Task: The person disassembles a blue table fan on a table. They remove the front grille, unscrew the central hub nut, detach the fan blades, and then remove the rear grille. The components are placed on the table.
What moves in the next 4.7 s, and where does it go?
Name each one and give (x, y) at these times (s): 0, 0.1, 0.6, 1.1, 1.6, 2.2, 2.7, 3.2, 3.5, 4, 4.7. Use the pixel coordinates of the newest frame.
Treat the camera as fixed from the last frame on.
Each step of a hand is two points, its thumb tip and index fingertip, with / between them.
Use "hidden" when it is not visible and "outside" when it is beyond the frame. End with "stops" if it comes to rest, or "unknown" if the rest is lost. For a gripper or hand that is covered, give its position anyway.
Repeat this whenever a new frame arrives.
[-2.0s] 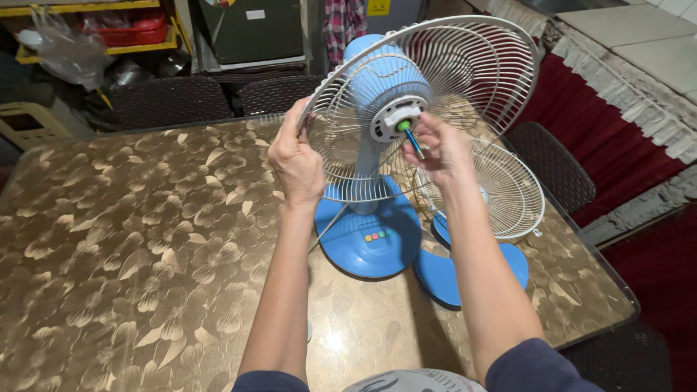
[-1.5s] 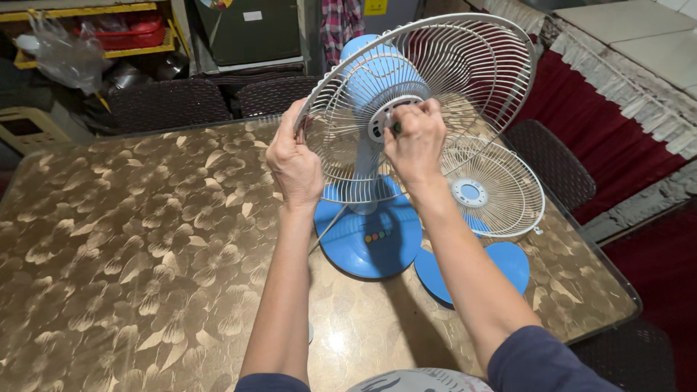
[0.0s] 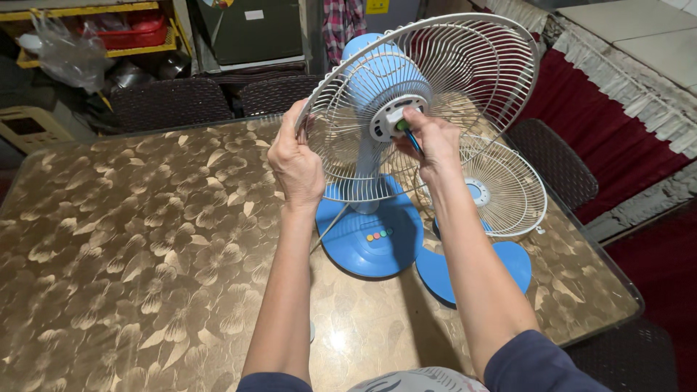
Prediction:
right hand: (407, 111)/(407, 119) (398, 116)/(415, 117) (426, 107)/(415, 120) (392, 130)/(405, 114) (405, 108)/(408, 121) (414, 108)/(417, 119) (389, 132)/(408, 116) (406, 108)/(407, 119) (392, 129)/(407, 113) (409, 110)/(407, 123) (417, 102)/(409, 120)

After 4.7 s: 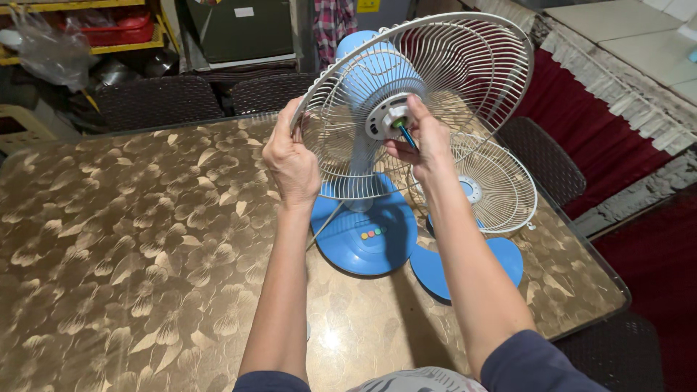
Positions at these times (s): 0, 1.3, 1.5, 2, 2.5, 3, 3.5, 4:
right hand: (411, 99)/(404, 118) (387, 127)/(406, 110) (404, 100)/(429, 103) (386, 121)/(414, 113) (412, 100)/(408, 116) (387, 127)/(415, 106) (399, 110)/(412, 112) (387, 120)/(413, 115)

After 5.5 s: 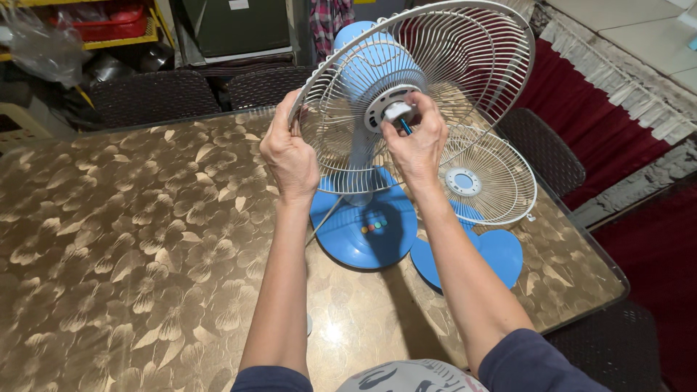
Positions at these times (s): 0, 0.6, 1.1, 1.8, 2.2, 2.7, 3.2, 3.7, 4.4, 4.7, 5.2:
white plastic ring lock nut: (397, 111) (402, 114) (417, 135) (380, 230) (339, 284) (332, 321) stops
left hand: (292, 117)/(298, 88) (293, 116)/(298, 89) (293, 136)/(286, 94) (299, 175)/(272, 137) (331, 273)/(334, 275) (328, 316)/(333, 318) (313, 249)/(297, 232) (319, 183)/(277, 166) (315, 175)/(315, 171) (315, 174)/(318, 170) (319, 181)/(320, 175)
right hand: (384, 122)/(409, 95) (391, 124)/(414, 101) (405, 145)/(427, 123) (371, 242)/(384, 219) (339, 302)/(342, 276) (334, 338)/(329, 318) (374, 257)/(369, 248) (473, 142)/(491, 124) (493, 92)/(490, 93) (494, 96)/(492, 98) (503, 100)/(499, 104)

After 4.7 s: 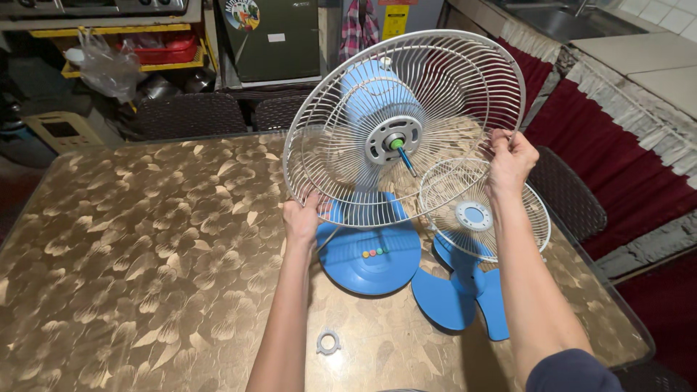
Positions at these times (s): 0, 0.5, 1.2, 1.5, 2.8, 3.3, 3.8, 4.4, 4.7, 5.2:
white wire rear fan grille: (400, 133) (405, 138) (418, 174) (418, 199) (187, 319) (203, 317) stops
left hand: (315, 193)/(319, 189) (316, 199)/(319, 193) (320, 245)/(324, 233) (309, 268)/(313, 256) (84, 379)/(88, 367) (99, 369)/(98, 358) (112, 365)/(77, 351) (228, 376)/(232, 357) (273, 346)/(280, 335) (369, 226)/(360, 207)
right hand: (495, 131)/(492, 133) (502, 136)/(497, 139) (533, 179)/(529, 181) (540, 215)/(533, 219) (268, 289)/(264, 287) (273, 292)/(268, 292) (274, 294)/(275, 286) (266, 343)/(261, 327) (311, 330)/(306, 322) (380, 251)/(375, 245)

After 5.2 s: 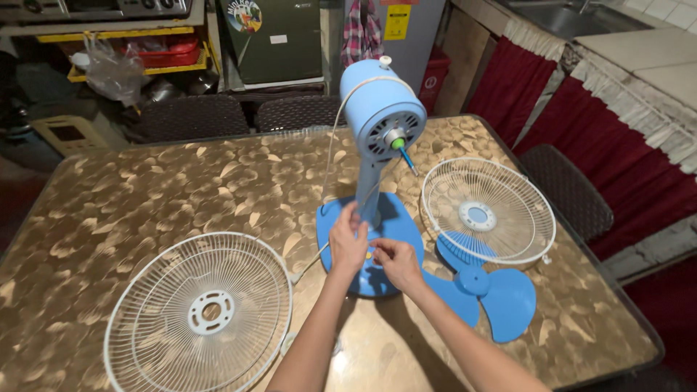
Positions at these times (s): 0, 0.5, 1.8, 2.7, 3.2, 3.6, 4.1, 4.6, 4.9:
white wire rear fan grille: (204, 316) (204, 316) (204, 316) (213, 318) (227, 283) (252, 254) (279, 254) (348, 192) (391, 156)
left hand: (364, 224)/(355, 205) (384, 182)/(356, 156) (284, 273)/(289, 266) (183, 318)/(168, 303) (156, 298)/(99, 282) (140, 287)/(141, 284) (173, 296)/(186, 299) (209, 215)/(224, 229) (258, 167)/(258, 148)
right hand: (377, 249)/(372, 244) (376, 209)/(387, 186) (305, 266)/(303, 257) (278, 302)/(275, 299) (303, 280)/(300, 276) (345, 254)/(341, 241) (366, 227)/(368, 214) (475, 174)/(469, 173) (522, 160)/(510, 168)

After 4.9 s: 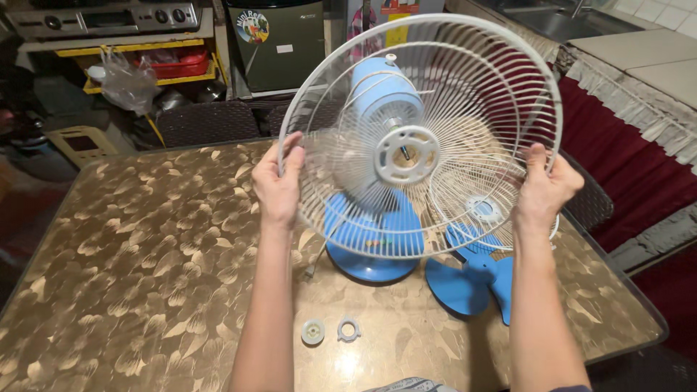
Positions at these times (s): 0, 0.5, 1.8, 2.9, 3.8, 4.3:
white wire rear fan grille: (414, 144) (421, 133) (413, 114) (407, 111) (403, 113) (398, 117)
left hand: (299, 151)/(297, 135) (314, 179)/(324, 178) (320, 117)/(320, 108) (314, 120)/(316, 109) (311, 120)/(312, 107) (307, 123)/(309, 104)
right hand: (536, 143)/(524, 152) (529, 147)/(511, 158) (433, 160)/(433, 152) (422, 131)/(421, 121) (434, 154)/(427, 147) (326, 292)/(314, 284)

